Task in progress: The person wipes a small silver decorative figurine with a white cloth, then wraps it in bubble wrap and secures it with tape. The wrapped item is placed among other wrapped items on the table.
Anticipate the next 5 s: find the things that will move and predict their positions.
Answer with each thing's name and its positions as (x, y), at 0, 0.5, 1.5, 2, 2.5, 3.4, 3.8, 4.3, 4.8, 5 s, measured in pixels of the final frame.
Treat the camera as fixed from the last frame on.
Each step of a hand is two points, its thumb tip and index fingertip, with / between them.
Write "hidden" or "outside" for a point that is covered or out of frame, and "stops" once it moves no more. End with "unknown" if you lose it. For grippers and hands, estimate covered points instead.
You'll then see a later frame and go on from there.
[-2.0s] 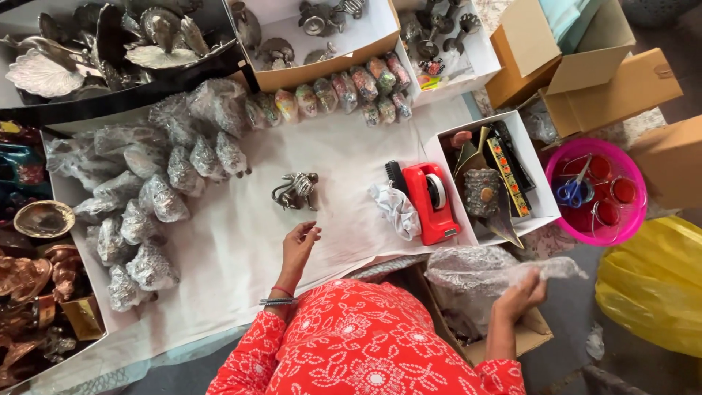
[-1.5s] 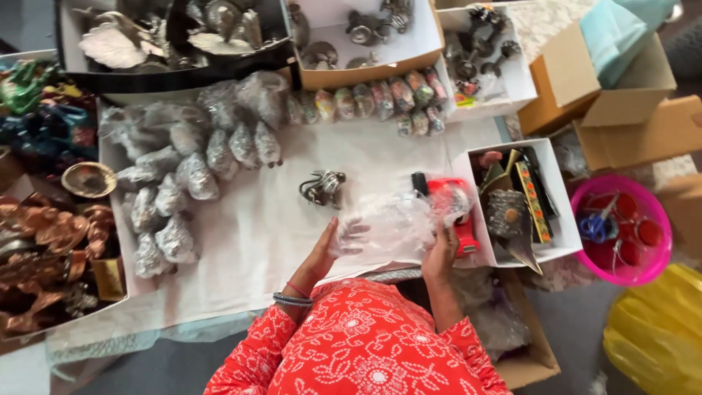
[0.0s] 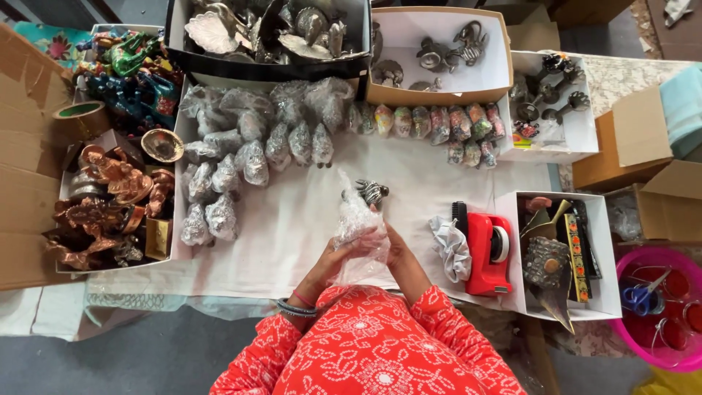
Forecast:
clear bubble wrap sheet: (360, 223) (370, 196) (373, 198) (372, 202) (379, 190) (375, 181) (357, 194) (358, 198) (369, 192) (367, 191)
left hand: (356, 239)/(370, 225) (322, 210)/(332, 202) (325, 188)/(309, 179) (327, 216)/(324, 211) (338, 207)/(333, 191) (367, 217)/(362, 192) (360, 223)/(358, 194) (354, 205)/(347, 193) (363, 213)/(348, 188) (374, 229)/(357, 188)
right hand: (374, 206)/(346, 217) (413, 193)/(423, 178) (412, 220)/(431, 202) (412, 213)/(431, 194) (411, 210)/(427, 188) (413, 199)/(428, 181) (377, 199)/(379, 180) (374, 201)/(383, 177) (387, 197)/(396, 176) (399, 205)/(401, 178)

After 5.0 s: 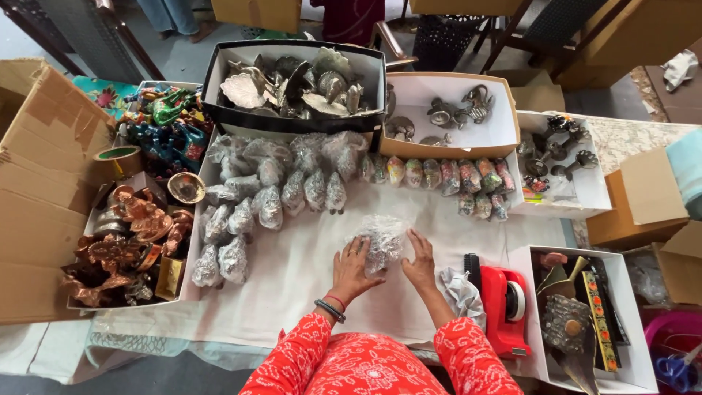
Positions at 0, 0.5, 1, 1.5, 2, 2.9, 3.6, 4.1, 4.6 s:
small silver figurine: (377, 251) (375, 243) (412, 258) (422, 260) (422, 260) (416, 269) (367, 247) stops
clear bubble wrap sheet: (377, 241) (343, 209) (356, 220) (365, 226) (366, 233) (368, 239) (373, 245) stops
left hand: (383, 279)/(368, 238) (355, 258)/(354, 235) (362, 266)/(365, 250) (360, 278)/(364, 262) (386, 270)/(377, 245) (386, 286)/(382, 257) (373, 293)/(379, 265) (349, 267)/(347, 260) (340, 242)/(320, 233)
right hand: (408, 257)/(411, 229) (373, 253)/(383, 225) (411, 268)/(422, 243) (380, 227)/(378, 226) (404, 236)/(412, 240) (420, 279)/(419, 254) (373, 252)/(370, 231) (376, 241)/(380, 221) (402, 224)/(421, 213)

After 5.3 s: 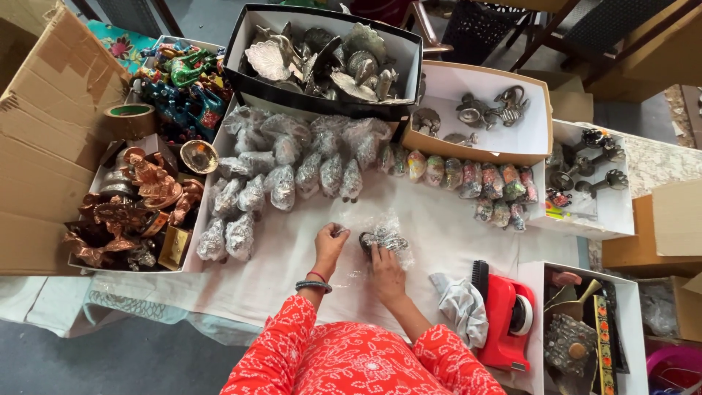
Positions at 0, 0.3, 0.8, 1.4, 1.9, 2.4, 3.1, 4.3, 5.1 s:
small silver figurine: (382, 242) (386, 246) (381, 248) (375, 246) (383, 250) (383, 248) (386, 248) (389, 255) (382, 251)
clear bubble wrap sheet: (378, 248) (386, 243) (385, 244) (372, 241) (383, 247) (382, 244) (386, 244) (391, 257) (383, 249)
left hand: (348, 230)/(345, 231) (372, 245)/(370, 239) (379, 272)/(385, 263) (373, 273)/(383, 263) (370, 243)/(365, 227) (380, 275)/(382, 260) (374, 253)/(380, 244) (376, 255)/(380, 251) (374, 253)/(378, 252)
right hand: (372, 264)/(372, 244) (374, 271)/(373, 248) (405, 232)/(412, 221) (385, 249)/(379, 239) (387, 264)/(381, 248) (389, 258)/(386, 244) (392, 262)/(387, 250) (382, 289)/(384, 284) (388, 259)/(388, 254)

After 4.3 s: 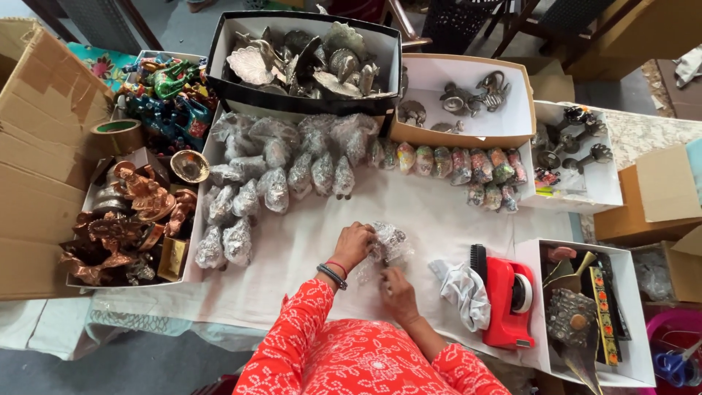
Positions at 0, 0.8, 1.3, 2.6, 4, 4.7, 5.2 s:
clear bubble wrap sheet: (387, 245) (378, 238) (379, 239) (386, 242) (376, 234) stops
left hand: (373, 245)/(376, 240) (371, 243)/(375, 242) (378, 242)/(376, 240) (388, 256)/(383, 237) (382, 253)/(381, 242) (373, 249)/(374, 244) (385, 251)/(382, 238)
right hand: (382, 277)/(383, 272) (384, 246)/(383, 241) (388, 236)/(384, 227) (405, 257)/(415, 246) (391, 242)/(387, 228) (390, 241)/(387, 237) (389, 240)/(388, 237)

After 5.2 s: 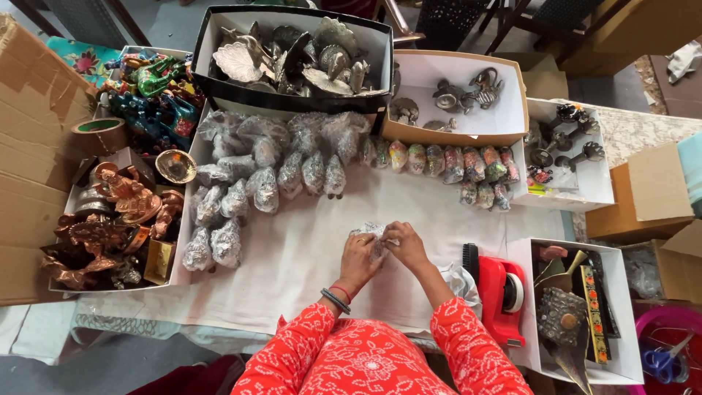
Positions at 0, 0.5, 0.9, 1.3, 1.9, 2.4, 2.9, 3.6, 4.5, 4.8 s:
clear bubble wrap sheet: (372, 236) (377, 239) (378, 242) (378, 243) (380, 245) (384, 247) (386, 246) (382, 245) stops
right hand: (384, 242)/(383, 238) (399, 237)/(400, 233) (385, 269)/(386, 264) (388, 267)/(388, 260) (387, 266)/(394, 260) (391, 263)/(394, 265) (393, 272)/(396, 272) (376, 273)/(375, 269) (385, 260)/(393, 262) (383, 267)/(383, 264)

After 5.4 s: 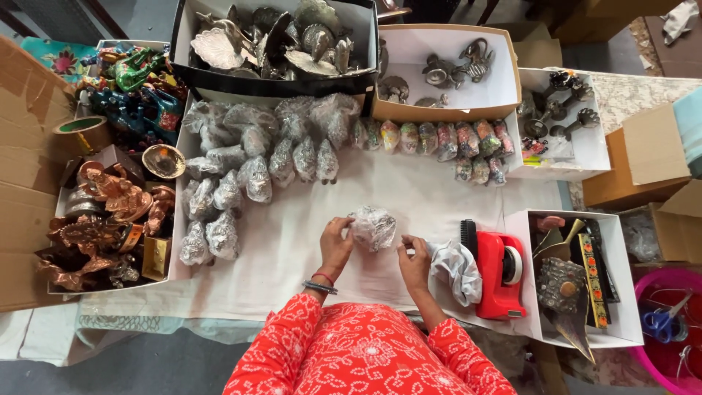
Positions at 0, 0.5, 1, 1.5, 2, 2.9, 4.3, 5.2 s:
clear bubble wrap sheet: (374, 227) (369, 226) (375, 227) (370, 231) (374, 225) (372, 216) (371, 217) (357, 226)
left hand: (354, 232)/(356, 221) (335, 252)/(340, 246) (383, 243)/(371, 243) (373, 237)/(370, 245) (367, 234)/(362, 236) (367, 226)/(369, 219) (371, 230)/(367, 232) (329, 258)/(331, 236)
right hand: (398, 245)/(402, 237) (403, 221)/(406, 218) (394, 233)/(401, 236) (394, 246)/(394, 251) (392, 245)/(398, 237) (379, 246)/(375, 233) (390, 233)/(388, 229) (379, 226)/(380, 217)

